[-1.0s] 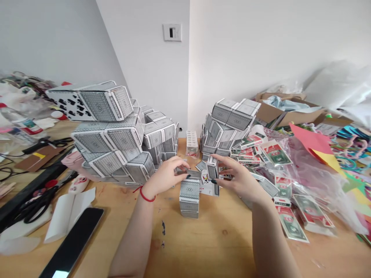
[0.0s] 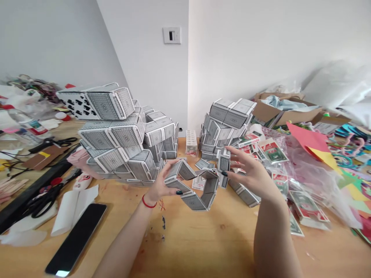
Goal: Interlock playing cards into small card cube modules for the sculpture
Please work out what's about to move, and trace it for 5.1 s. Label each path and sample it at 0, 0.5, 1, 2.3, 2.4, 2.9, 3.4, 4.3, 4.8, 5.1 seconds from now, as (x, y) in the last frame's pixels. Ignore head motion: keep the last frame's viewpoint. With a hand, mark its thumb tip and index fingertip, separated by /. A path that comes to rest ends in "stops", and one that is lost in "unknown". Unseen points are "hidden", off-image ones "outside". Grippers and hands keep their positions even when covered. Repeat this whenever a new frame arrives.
folded playing-card ring module: (193, 186) (202, 196) (200, 196) (197, 200) (197, 200) (197, 200) (197, 200) hidden hidden hidden
folded playing-card strip: (224, 166) (221, 171) (204, 174) (194, 167) (190, 168) (197, 170) (209, 182) (211, 190) stops
left hand: (182, 193)/(181, 162) (195, 206)/(192, 176) (193, 203)/(191, 179) (182, 185)/(180, 179) (179, 183)/(178, 177) (184, 180)/(178, 177) (194, 191)/(192, 185) (194, 196)/(195, 180) stops
right hand: (228, 172)/(226, 148) (225, 178)/(220, 153) (208, 186)/(199, 165) (193, 184)/(180, 176) (192, 180)/(184, 166) (203, 181)/(202, 174) (214, 194)/(215, 185) (216, 202)/(216, 198) stops

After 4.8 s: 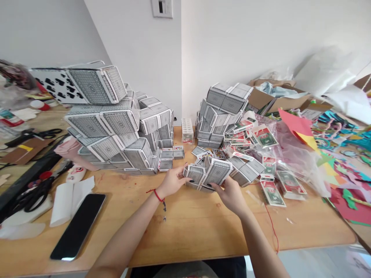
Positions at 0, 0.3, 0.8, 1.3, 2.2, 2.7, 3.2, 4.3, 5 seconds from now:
left hand: (191, 180)/(191, 167) (192, 180)/(191, 166) (191, 180)/(191, 167) (191, 180)/(191, 168) (190, 180)/(190, 175) (190, 182)/(192, 176) (190, 181)/(191, 176) (190, 181)/(191, 177) (190, 182)/(191, 181)

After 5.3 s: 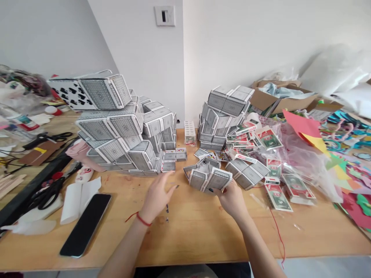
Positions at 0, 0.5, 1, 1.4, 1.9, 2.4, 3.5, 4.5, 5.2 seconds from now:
folded playing-card ring module: (201, 165) (201, 165) (201, 165) (201, 165) (201, 165) (201, 165) (201, 165) hidden (202, 180)
folded playing-card strip: (210, 181) (209, 181) (210, 180) (211, 179) (211, 179) (210, 177) (208, 174) (207, 174) (204, 167)
black smartphone: (86, 224) (95, 215) (116, 193) (114, 196) stops
left hand: (173, 185)/(172, 172) (108, 211)/(84, 211) (128, 190)/(106, 184) (155, 188)/(152, 179) (198, 181)/(200, 173) (193, 181)/(196, 169) (189, 183)/(192, 166) (196, 191)/(190, 167) (194, 178)/(195, 166)
right hand: (216, 188)/(216, 189) (216, 189)/(218, 191) (216, 189)/(217, 190) (215, 189)/(217, 190) (213, 188)/(217, 191) (212, 188)/(216, 190) (213, 184)/(214, 178) (219, 177)/(225, 172) (206, 169)/(206, 158)

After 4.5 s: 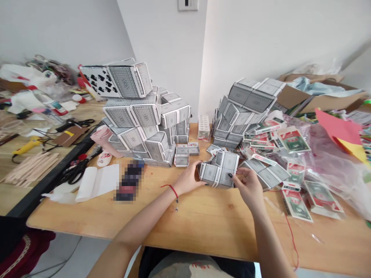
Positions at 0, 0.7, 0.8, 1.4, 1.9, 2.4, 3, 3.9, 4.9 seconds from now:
folded playing-card ring module: hidden (218, 175) (218, 175) (222, 177) (214, 172) (207, 166) (206, 164) (204, 162) (208, 164)
folded playing-card strip: (219, 171) (217, 163) (217, 162) (215, 164) (209, 156) (203, 148) (205, 150) (207, 147) (212, 150)
left hand: (206, 186)/(202, 162) (206, 173)/(207, 161) (205, 171)/(207, 161) (206, 167)/(208, 175) (205, 150)/(205, 150) (202, 141)/(202, 139) (210, 147)/(208, 145) (209, 155)/(207, 148) (211, 148)/(211, 149)
right hand: (233, 175)/(238, 171) (220, 166)/(220, 154) (217, 168)/(215, 156) (219, 168)/(218, 168) (218, 156)/(221, 156) (218, 151)/(224, 156) (210, 156)/(214, 158) (209, 158)/(207, 160) (215, 162)/(214, 170)

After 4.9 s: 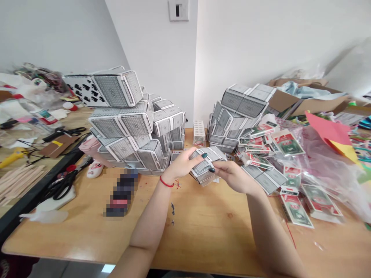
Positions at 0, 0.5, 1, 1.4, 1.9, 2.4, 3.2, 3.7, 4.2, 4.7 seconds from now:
folded playing-card ring module: (205, 174) (204, 177) (204, 176) (206, 176) (208, 178) (209, 174) (212, 170) (210, 172) (211, 171) (210, 151)
folded playing-card strip: (208, 158) (208, 159) (208, 157) (210, 157) (212, 156) (212, 155) (213, 154) (207, 152) (208, 153) (202, 164)
left hand: (206, 156)/(207, 157) (205, 157)/(200, 160) (205, 157)/(204, 156) (205, 155)/(203, 155) (207, 156)/(207, 157) (210, 159)/(206, 154) (210, 173)/(209, 151) (205, 167)/(203, 144) (206, 165)/(203, 144) (206, 177)/(195, 152)
right hand: (211, 170)/(211, 179) (209, 173)/(216, 181) (210, 172)/(218, 179) (210, 171)/(219, 178) (211, 171)/(221, 178) (211, 165)/(217, 174) (212, 169)/(211, 168) (214, 158)/(218, 160) (217, 158)/(220, 156) (217, 167)/(205, 173)

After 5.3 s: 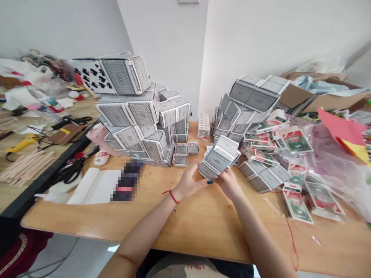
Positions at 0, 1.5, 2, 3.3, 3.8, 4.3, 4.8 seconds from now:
folded playing-card ring module: (224, 153) (208, 152) stops
folded playing-card strip: (214, 165) (200, 171) stops
left hand: (212, 182)/(208, 168) (199, 168)/(199, 170) (195, 167)/(198, 165) (194, 166)/(194, 162) (192, 165)/(192, 162) (189, 164)/(191, 161) (193, 165)/(192, 161)

